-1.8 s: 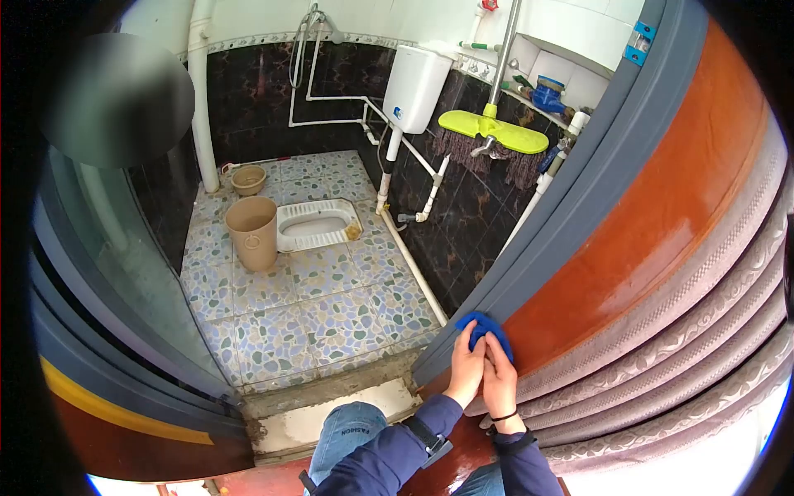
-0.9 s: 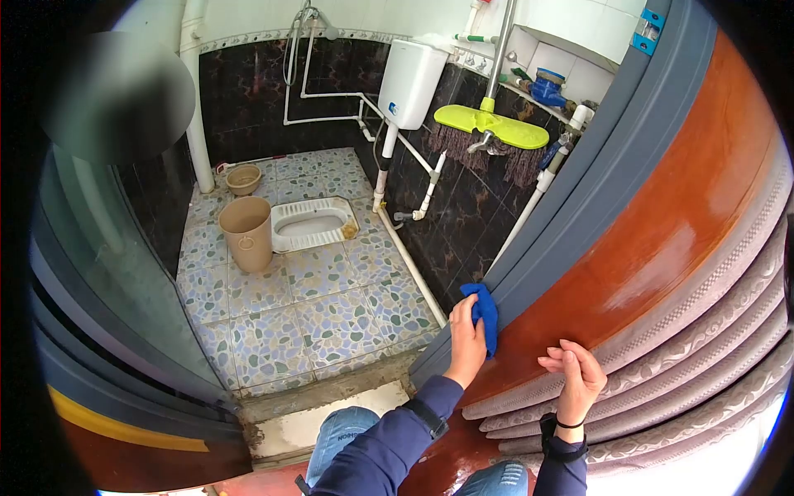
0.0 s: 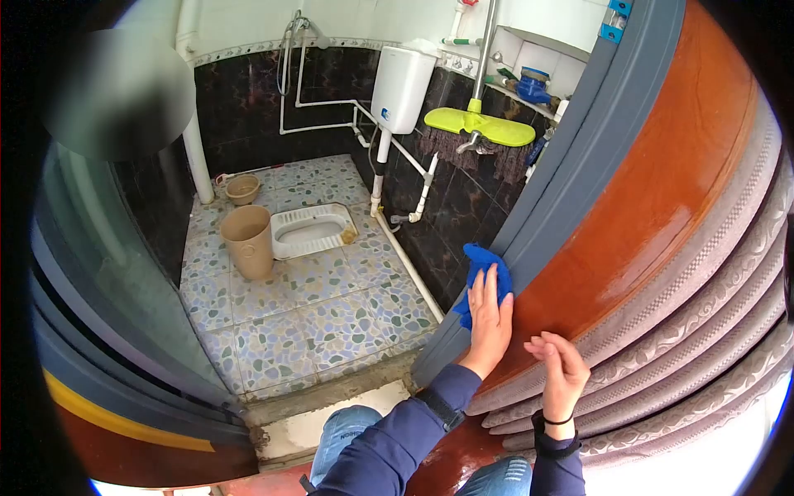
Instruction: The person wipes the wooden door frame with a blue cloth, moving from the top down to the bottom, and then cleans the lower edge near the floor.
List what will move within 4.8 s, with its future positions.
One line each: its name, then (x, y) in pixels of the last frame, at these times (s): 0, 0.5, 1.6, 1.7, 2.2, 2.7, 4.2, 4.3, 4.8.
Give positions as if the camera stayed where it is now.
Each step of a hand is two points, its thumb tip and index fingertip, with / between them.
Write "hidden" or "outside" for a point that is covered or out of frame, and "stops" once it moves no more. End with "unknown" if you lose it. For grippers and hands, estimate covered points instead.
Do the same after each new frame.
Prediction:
blue cloth: (486, 275) (454, 319) (445, 335) (443, 341) (456, 342) (455, 337) (455, 351) (451, 355) (485, 334)
left hand: (509, 295)/(491, 266) (468, 329)/(450, 312) (442, 330)/(439, 323) (434, 332)/(435, 327) (445, 327)/(445, 317) (450, 331)/(442, 315) (462, 351)/(448, 333) (459, 353)/(444, 338) (491, 351)/(477, 325)
right hand: (550, 344)/(545, 333) (499, 376)/(493, 371) (487, 385)/(483, 378) (475, 393)/(470, 387) (437, 413)/(431, 410) (455, 402)/(449, 398) (468, 410)/(482, 420) (470, 411)/(483, 420) (462, 408)/(459, 403)

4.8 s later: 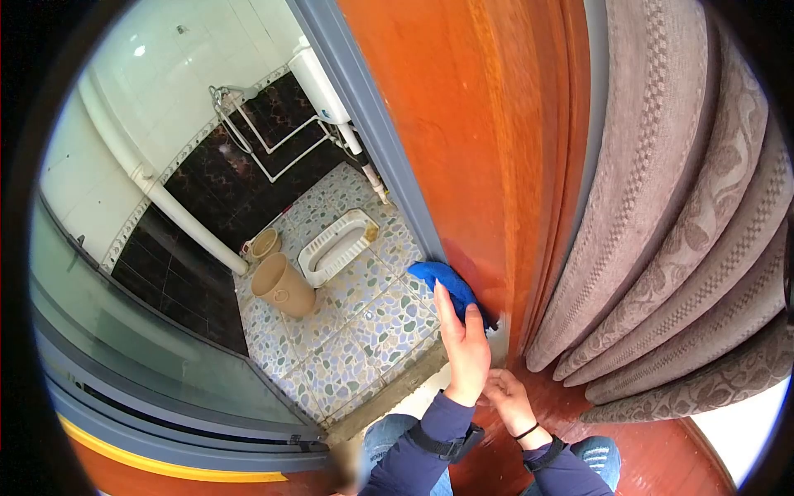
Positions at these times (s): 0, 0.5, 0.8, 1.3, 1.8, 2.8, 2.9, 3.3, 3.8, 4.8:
blue cloth: (452, 288) (459, 314) (467, 328) (475, 337) (459, 298) (474, 332) (469, 322) (460, 308) (481, 344) (498, 351)
left hand: (468, 307)/(437, 281) (473, 324)/(449, 309) (472, 332)/(452, 314) (476, 335)/(460, 324) (478, 319)/(449, 296) (478, 332)/(463, 314) (476, 326)/(454, 309) (474, 323)/(449, 302) (479, 337)/(467, 324) (493, 352)/(490, 337)
right hand: (483, 383)/(481, 376) (494, 379)/(491, 376) (493, 382)/(491, 379) (489, 384)/(493, 382) (501, 384)/(524, 395) (492, 393)/(509, 403) (490, 390)/(509, 402) (496, 384)/(512, 400) (490, 389)/(506, 401) (506, 380)/(513, 364)

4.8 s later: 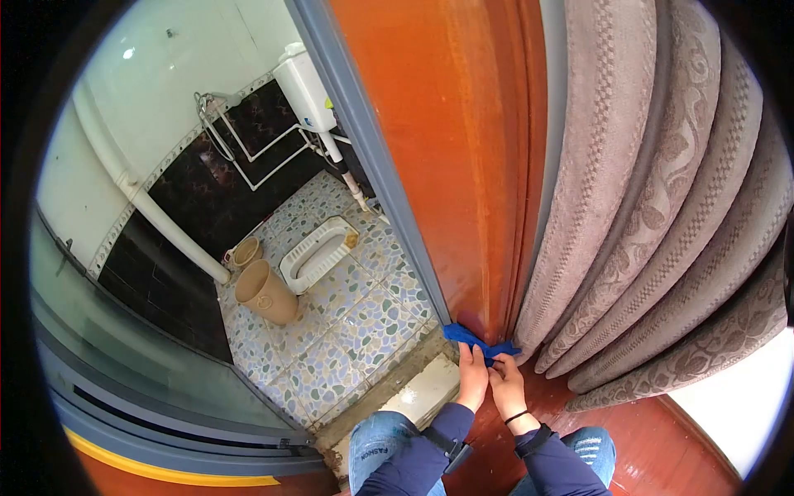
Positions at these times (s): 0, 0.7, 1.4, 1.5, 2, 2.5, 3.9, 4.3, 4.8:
blue cloth: (479, 343) (495, 327) (493, 354) (493, 357) (492, 341) (498, 344) (505, 342) (497, 358) (502, 335)
left hand: (475, 344)/(471, 331) (474, 335)/(471, 324) (488, 358)/(482, 356) (487, 362)/(484, 357) (480, 351)/(469, 336) (486, 353)/(479, 344) (492, 369)/(492, 359) (493, 380)/(491, 368) (484, 363)/(480, 342)
right hand: (489, 370)/(494, 356) (501, 341)/(517, 317) (499, 363)/(503, 360) (498, 367)/(501, 362) (497, 351)/(515, 333) (499, 353)/(509, 340) (509, 350)/(516, 335) (500, 358)/(507, 350) (507, 342)/(522, 321)

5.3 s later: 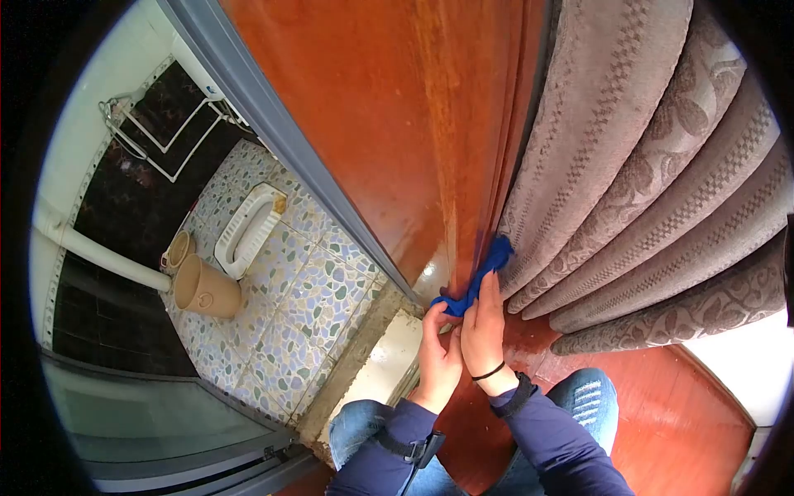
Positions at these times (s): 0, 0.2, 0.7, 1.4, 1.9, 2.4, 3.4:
blue cloth: (476, 281) (470, 294) (463, 308) (470, 293) (456, 321) (476, 298) (465, 329)
left hand: (456, 331)/(443, 303) (458, 327)/(446, 310) (452, 328)/(445, 314) (451, 328)/(442, 304) (453, 338)/(444, 322) (451, 334)/(442, 316) (459, 336)/(466, 323)
right hand: (475, 304)/(488, 271) (474, 309)/(484, 283) (471, 310)/(478, 291) (456, 313)/(484, 280) (460, 322)/(467, 307) (475, 301)/(487, 276) (461, 332)/(460, 325)

